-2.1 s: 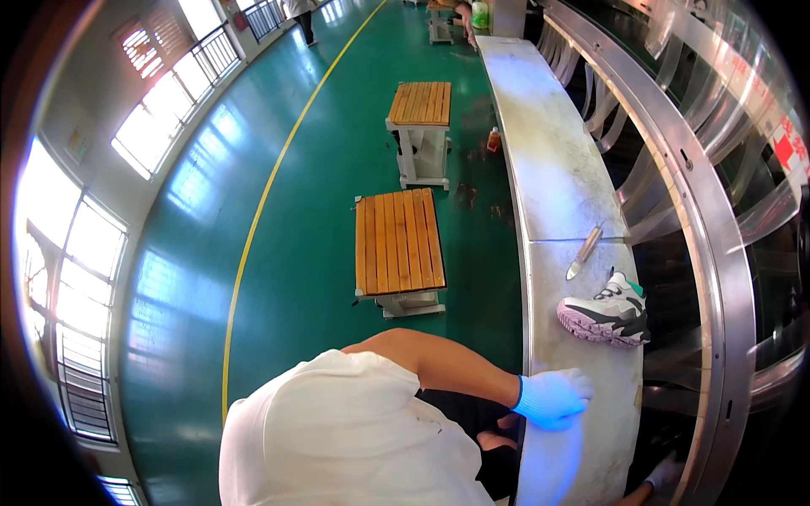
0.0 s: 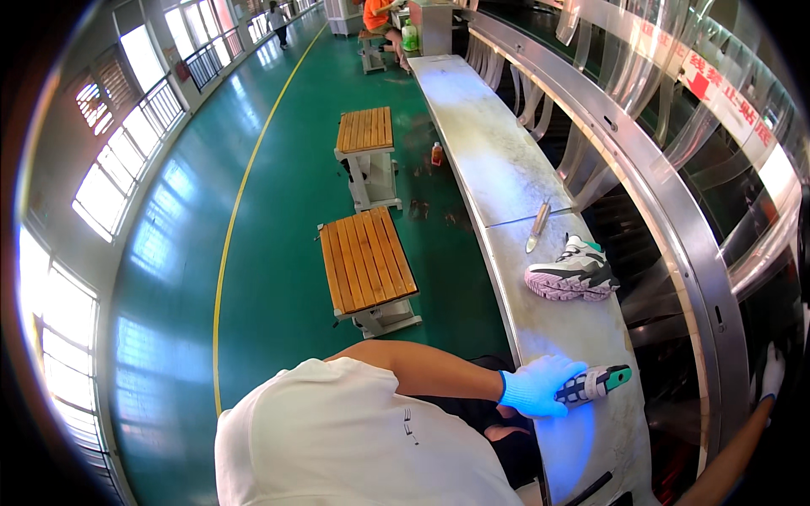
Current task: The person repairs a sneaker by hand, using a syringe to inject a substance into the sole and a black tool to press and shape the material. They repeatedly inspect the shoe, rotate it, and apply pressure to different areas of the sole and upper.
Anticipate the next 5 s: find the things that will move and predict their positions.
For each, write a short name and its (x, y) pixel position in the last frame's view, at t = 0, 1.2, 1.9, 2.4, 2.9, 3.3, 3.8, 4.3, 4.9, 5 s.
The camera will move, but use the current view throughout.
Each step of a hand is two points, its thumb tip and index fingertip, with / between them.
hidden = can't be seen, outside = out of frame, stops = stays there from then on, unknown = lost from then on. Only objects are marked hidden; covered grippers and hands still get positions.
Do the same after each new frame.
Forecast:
white sneaker upper on green last: (587, 386) (582, 387) (581, 378) (554, 375) (599, 417) (585, 455) (564, 456) (563, 455) (568, 450) (569, 450)
black and pink sneaker sole: hidden hidden (764, 403) (567, 437) (561, 476) (548, 487) (523, 486) stops
left hand: (561, 408)/(583, 368) (559, 415)/(585, 372) (555, 409)/(579, 362) (499, 413)/(538, 383) (571, 435)/(607, 420) (557, 473)/(571, 467) (509, 497)/(520, 473) (523, 493)/(521, 473) (518, 473)/(558, 457) (512, 470)/(552, 457)

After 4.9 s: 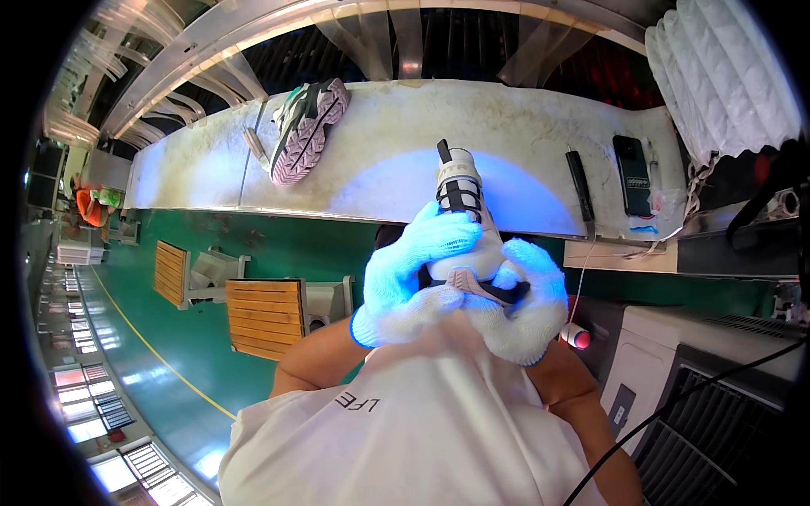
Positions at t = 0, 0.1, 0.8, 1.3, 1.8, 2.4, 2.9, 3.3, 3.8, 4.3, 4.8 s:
white sneaker upper on green last: (463, 218) (463, 218) (457, 218) (459, 205) (448, 201) (443, 207) (432, 180) (436, 179) (426, 177) (419, 174) (425, 178)
black and pink sneaker sole: (478, 288) (477, 291) (461, 299) (454, 275) (432, 261) (432, 259) (409, 230) (425, 227) (413, 221) (389, 219) (408, 214)
left hand: (457, 295)/(465, 235) (452, 299)/(464, 241) (444, 288)/(451, 252) (449, 293)/(447, 241) (439, 277)/(425, 224) (424, 273)/(411, 224) (413, 251)/(396, 197) (408, 230)/(398, 182) (394, 232)/(393, 184) (403, 211)/(375, 182) (383, 231)/(402, 167)
right hand: (456, 292)/(492, 252) (450, 293)/(487, 252) (424, 306)/(459, 244) (421, 279)/(469, 223) (405, 265)/(444, 214) (412, 270)/(452, 229) (396, 247)/(426, 183) (408, 259)/(451, 199) (413, 241)/(445, 185) (390, 228)/(418, 171) (414, 237)/(447, 178)

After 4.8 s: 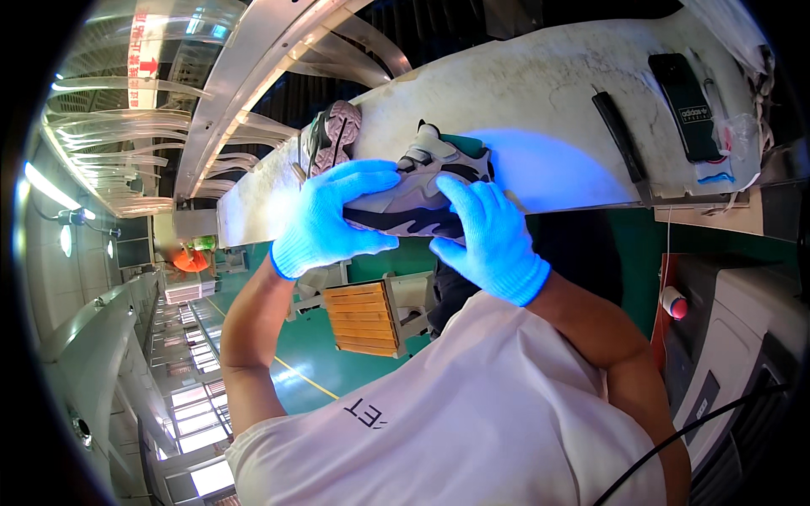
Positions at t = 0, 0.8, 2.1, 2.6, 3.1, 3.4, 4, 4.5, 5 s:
white sneaker upper on green last: (424, 181) (422, 171) (510, 169) (447, 236) (456, 241) (479, 235) (496, 234) (484, 219) (488, 238)
black and pink sneaker sole: (415, 223) (424, 216) (543, 211) (442, 281) (434, 255) (443, 249) (512, 330) (502, 310) (479, 297)
left hand: (393, 245)/(395, 179) (394, 224)/(404, 155) (524, 276)/(508, 233) (481, 311)/(453, 267) (470, 333)/(472, 311) (482, 339)/(488, 310) (524, 345)/(526, 285) (518, 341)/(505, 289) (499, 314)/(480, 279)
right hand: (437, 239)/(442, 177) (435, 233)/(446, 163) (528, 255)/(559, 190) (417, 320)/(423, 235) (431, 344)/(432, 288) (478, 349)/(487, 310) (511, 339)/(523, 315) (488, 309)/(503, 286) (465, 351)/(480, 265)

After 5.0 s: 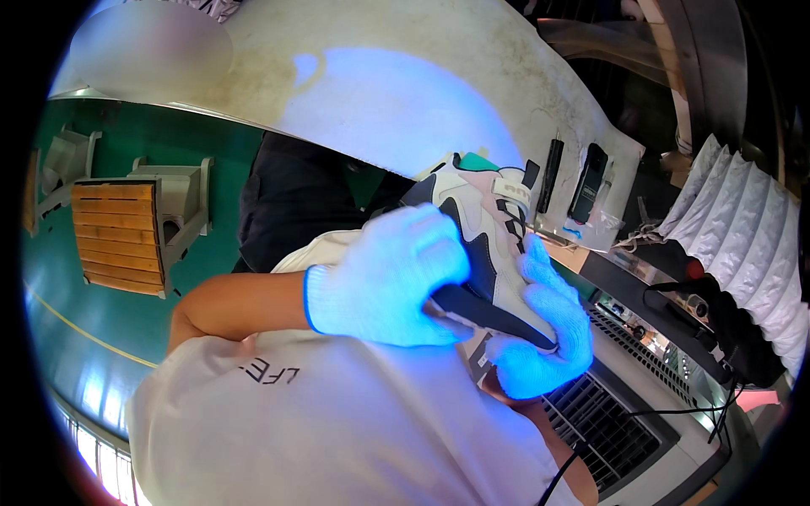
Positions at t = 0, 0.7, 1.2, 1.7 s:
white sneaker upper on green last: (483, 240) (470, 156) (477, 149) (478, 152)
black and pink sneaker sole: (461, 304) (486, 231) (462, 196) (464, 193)
left hand: (453, 313)/(447, 276) (474, 239)/(503, 205) (437, 199)/(463, 175) (453, 203)/(472, 165)
right hand: (463, 366)/(523, 290) (468, 250)/(512, 214) (466, 223)/(491, 166) (467, 218)/(506, 165)

